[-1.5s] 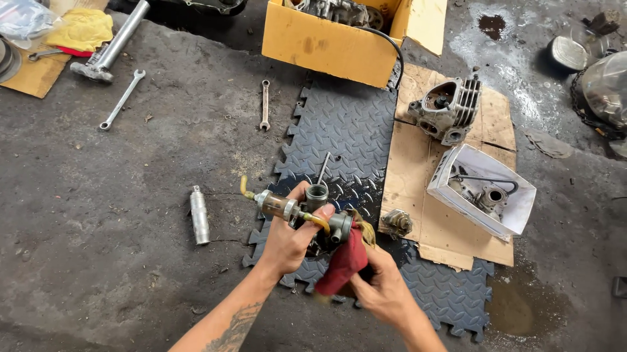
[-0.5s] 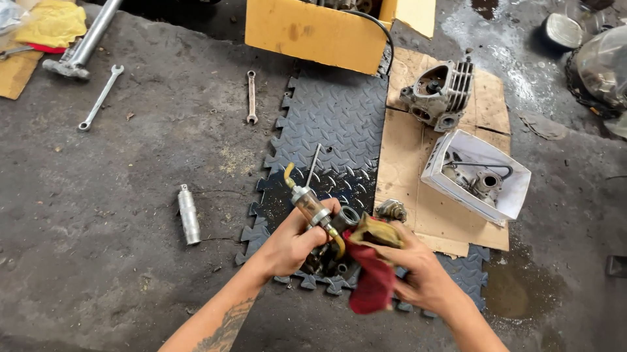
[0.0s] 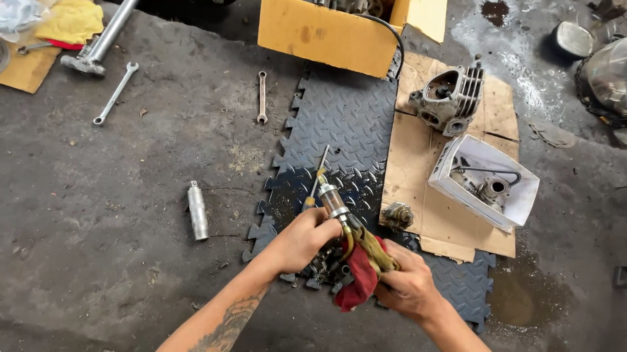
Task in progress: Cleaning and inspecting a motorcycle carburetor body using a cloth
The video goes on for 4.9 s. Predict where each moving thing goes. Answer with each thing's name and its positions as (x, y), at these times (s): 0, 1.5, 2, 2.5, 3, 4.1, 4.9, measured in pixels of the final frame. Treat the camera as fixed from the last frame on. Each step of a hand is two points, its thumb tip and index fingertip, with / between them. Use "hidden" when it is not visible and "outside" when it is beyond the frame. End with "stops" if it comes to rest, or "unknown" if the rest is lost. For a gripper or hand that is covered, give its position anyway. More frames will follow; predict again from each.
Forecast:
metal carburetor with fuel filter and yellow hose: (335, 252) (325, 221) (318, 220) (314, 219) (298, 219) (314, 233) (322, 260)
red and dirty yellow cloth: (362, 268) (352, 226) (371, 228) (363, 211) (322, 231) (389, 228) (372, 221)
left hand: (342, 224)/(323, 234) (324, 212)/(328, 210) (309, 207)/(312, 196) (299, 209)/(299, 211) (299, 228)/(300, 209) (292, 213)/(307, 207) (306, 220)/(328, 237)
right hand: (366, 272)/(367, 268) (357, 231)/(355, 206) (361, 232)/(360, 206) (361, 208)/(349, 203) (320, 229)/(325, 217) (387, 224)/(391, 208) (380, 204)/(355, 199)

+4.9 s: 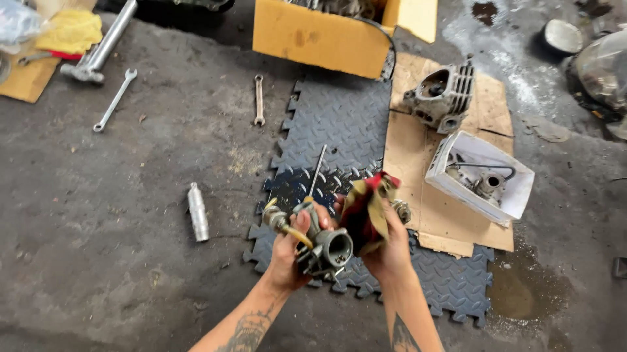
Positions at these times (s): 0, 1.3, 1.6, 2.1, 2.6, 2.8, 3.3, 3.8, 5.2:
metal carburetor with fuel filter and yellow hose: (319, 248) (320, 244) (316, 247) (327, 237) (329, 241) (329, 247) (331, 277) (330, 292) (342, 233)
red and dirty yellow cloth: (368, 211) (390, 226) (353, 237) (364, 231) (373, 240) (399, 222) (369, 256) (356, 284) (367, 210)
left hand: (303, 210)/(324, 227) (315, 202)/(328, 221) (322, 206)/(329, 224) (337, 220)/(323, 232) (349, 236)/(335, 237) (358, 246)/(341, 237) (354, 279)/(362, 241) (334, 289)/(328, 283) (337, 218)/(326, 219)
right hand: (376, 194)/(351, 190) (391, 225)/(382, 202) (342, 235)/(358, 234) (342, 226)/(368, 231) (362, 239)/(363, 229) (395, 223)/(405, 213) (369, 254)/(353, 251) (357, 284)/(355, 290) (373, 201)/(349, 196)

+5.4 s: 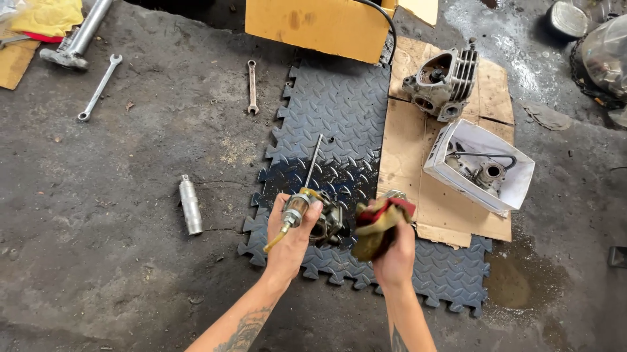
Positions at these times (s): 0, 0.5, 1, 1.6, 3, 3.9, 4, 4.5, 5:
metal carburetor with fuel filter and yellow hose: (318, 219) (312, 219) (310, 211) (309, 209) (299, 214) (298, 214) (297, 215) (302, 222) (299, 226)
red and dirty yellow cloth: (380, 225) (330, 213) (388, 222) (417, 221) (361, 249) (324, 273) (336, 271) (364, 250) (379, 235)
left hand: (323, 199)/(305, 208) (307, 201)/(306, 208) (296, 195)/(297, 216) (287, 189)/(304, 190) (279, 195)/(297, 191) (278, 194)/(296, 190) (279, 195)/(298, 191) (287, 198)/(309, 195) (287, 200)/(311, 196)
right hand: (394, 209)/(371, 203) (330, 212)/(341, 212) (383, 217)/(395, 217) (414, 220)/(418, 211) (368, 245)/(367, 226) (315, 276)/(320, 261) (328, 272)/(334, 258) (378, 245)/(383, 231) (381, 231)/(382, 220)

